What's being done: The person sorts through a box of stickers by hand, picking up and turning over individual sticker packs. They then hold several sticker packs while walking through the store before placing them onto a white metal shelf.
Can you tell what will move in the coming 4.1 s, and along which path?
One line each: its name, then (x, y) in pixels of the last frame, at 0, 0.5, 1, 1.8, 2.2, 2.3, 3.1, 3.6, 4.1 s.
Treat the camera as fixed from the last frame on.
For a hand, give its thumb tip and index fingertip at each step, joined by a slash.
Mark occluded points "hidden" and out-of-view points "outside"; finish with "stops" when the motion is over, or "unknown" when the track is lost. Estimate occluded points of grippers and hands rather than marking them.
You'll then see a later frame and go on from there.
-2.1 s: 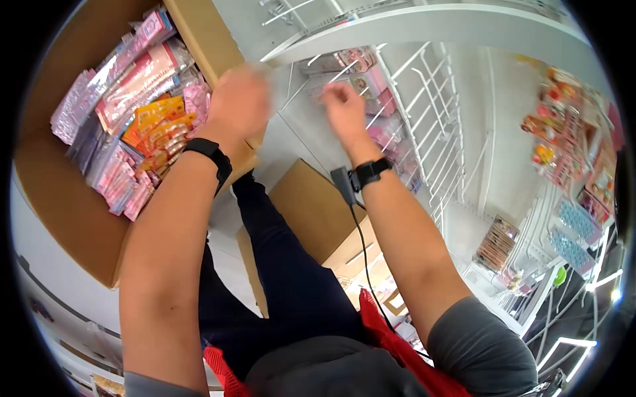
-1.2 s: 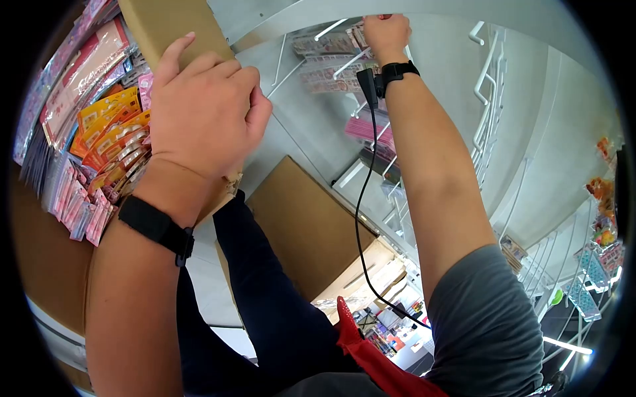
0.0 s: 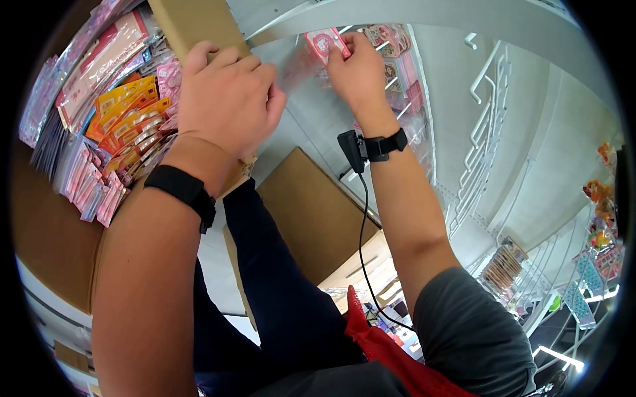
bunch of long sticker packs with pink headers: (310, 58) (296, 220) hidden hidden hidden hidden hidden hidden hidden
left hand: (269, 84)/(261, 83) (284, 278)/(306, 196) unknown
right hand: (334, 48)/(340, 45) (365, 286)/(356, 278) unknown

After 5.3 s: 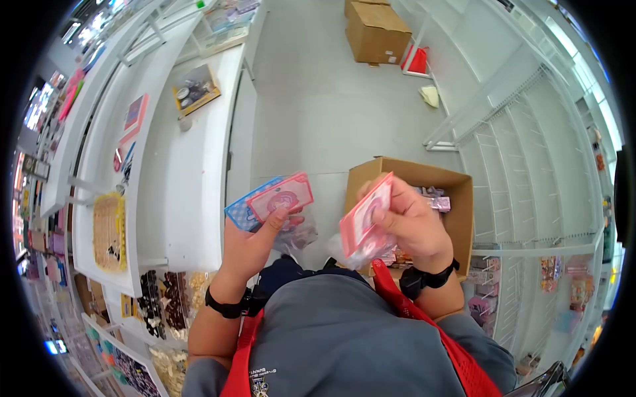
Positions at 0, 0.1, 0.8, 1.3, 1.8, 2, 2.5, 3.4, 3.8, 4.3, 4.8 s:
bunch of long sticker packs with pink headers: (323, 220) (332, 191) (330, 68) (375, 76) (448, 128) (468, 152) (475, 158) (431, 163) (411, 169) (426, 185) (427, 202)
left hand: (285, 209)/(287, 191) (303, 188)/(308, 175) (320, 73)/(341, 77) (370, 82)/(390, 89) (441, 125)/(444, 136) (460, 151)/(453, 158) (494, 163)/(487, 171) (454, 173)/(450, 180) (435, 177)/(430, 182) (439, 187)/(438, 190) (435, 197)/(436, 199)
right hand: (370, 205)/(357, 187) (349, 176)/(344, 163) (335, 58)/(348, 57) (370, 64)/(389, 62) (457, 117)/(466, 125) (479, 142)/(493, 154) (461, 147)/(472, 168) (423, 156)/(418, 158) (407, 164)/(404, 167) (423, 184)/(419, 186) (419, 203)/(417, 206)

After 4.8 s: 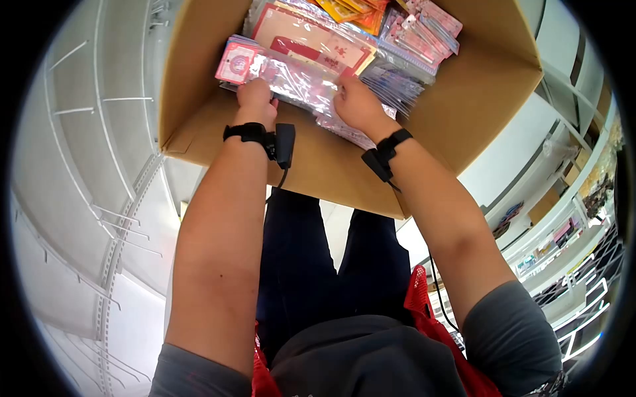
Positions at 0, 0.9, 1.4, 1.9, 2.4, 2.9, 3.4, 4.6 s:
bunch of long sticker packs with pink headers: (293, 79) (288, 73) (282, 70) (291, 72) (371, 87) stops
left hand: (264, 83)/(258, 77) (260, 73)/(257, 74) (254, 67)/(247, 78) (260, 68)/(267, 85) (378, 134)/(371, 136) (518, 329)/(521, 314) (505, 370)/(519, 355) (578, 304)/(587, 293)
right hand: (339, 95)/(338, 84) (336, 83)/(337, 71) (326, 95)/(322, 66) (322, 90)/(326, 67) (438, 160)/(426, 147) (533, 327)/(531, 319) (520, 364)/(523, 357) (589, 295)/(589, 291)

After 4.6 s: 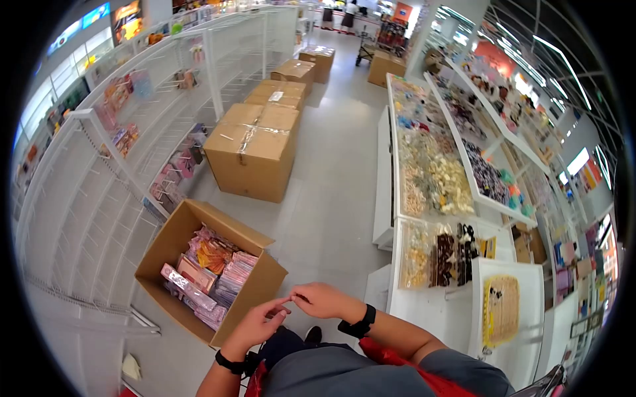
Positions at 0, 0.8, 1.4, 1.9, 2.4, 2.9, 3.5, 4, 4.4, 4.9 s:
left hand: (285, 316)/(289, 302) (267, 197)/(273, 191) (256, 146)/(255, 148) (242, 141)/(240, 147) (198, 159)/(200, 165) (174, 185)/(174, 186) (168, 211)/(168, 213) stops
right hand: (295, 300)/(293, 299) (278, 195)/(280, 195) (258, 144)/(259, 145) (242, 139)/(241, 142) (202, 153)/(197, 158) (177, 178)/(173, 182) (157, 198)/(153, 198) (152, 206)/(148, 206) stops

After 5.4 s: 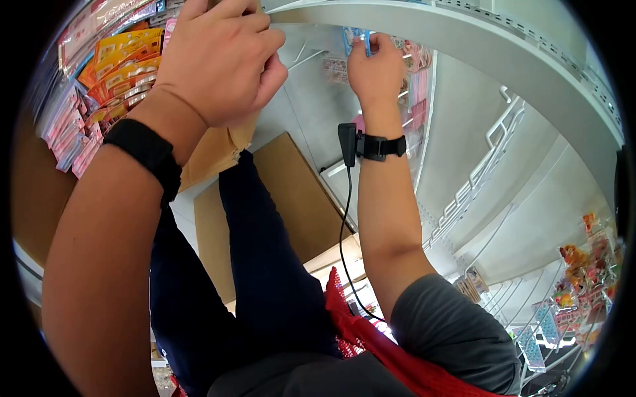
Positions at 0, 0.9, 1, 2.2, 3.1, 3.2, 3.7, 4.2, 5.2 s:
bunch of long sticker packs with blue headers: (338, 40) outside hidden hidden hidden hidden hidden hidden hidden

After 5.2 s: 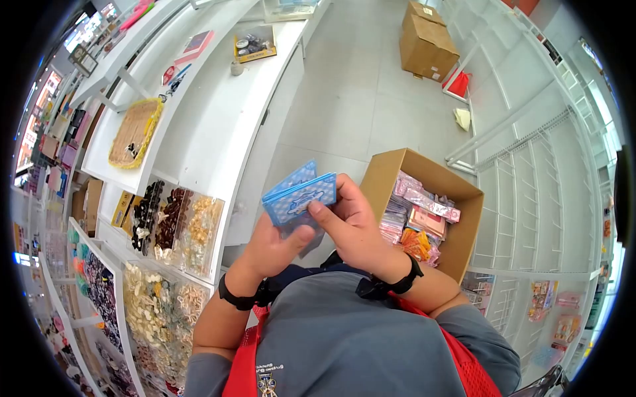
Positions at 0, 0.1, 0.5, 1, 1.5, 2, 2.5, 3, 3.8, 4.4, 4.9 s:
bunch of long sticker packs with blue headers: (300, 206) (302, 192) (325, 121) (331, 63) (379, 48) (452, 77) (496, 147) (496, 152) (492, 173) (459, 204) (444, 206)
left hand: (311, 230)/(317, 196) (322, 213)/(323, 184) (329, 127)/(340, 125) (322, 65)/(340, 60) (372, 55)/(380, 57) (445, 78)/(452, 82) (477, 121)/(482, 132) (495, 130)/(486, 127) (481, 155)/(472, 155) (491, 201)/(495, 206) (479, 215)/(479, 216)
right hand: (315, 205)/(310, 189) (315, 190)/(312, 178) (358, 96)/(390, 79) (319, 31)/(337, 16) (376, 38)/(387, 44) (456, 68)/(462, 77) (516, 156)/(512, 163) (513, 161)/(505, 176) (503, 183)/(504, 190) (464, 212)/(461, 218) (449, 212)/(445, 214)

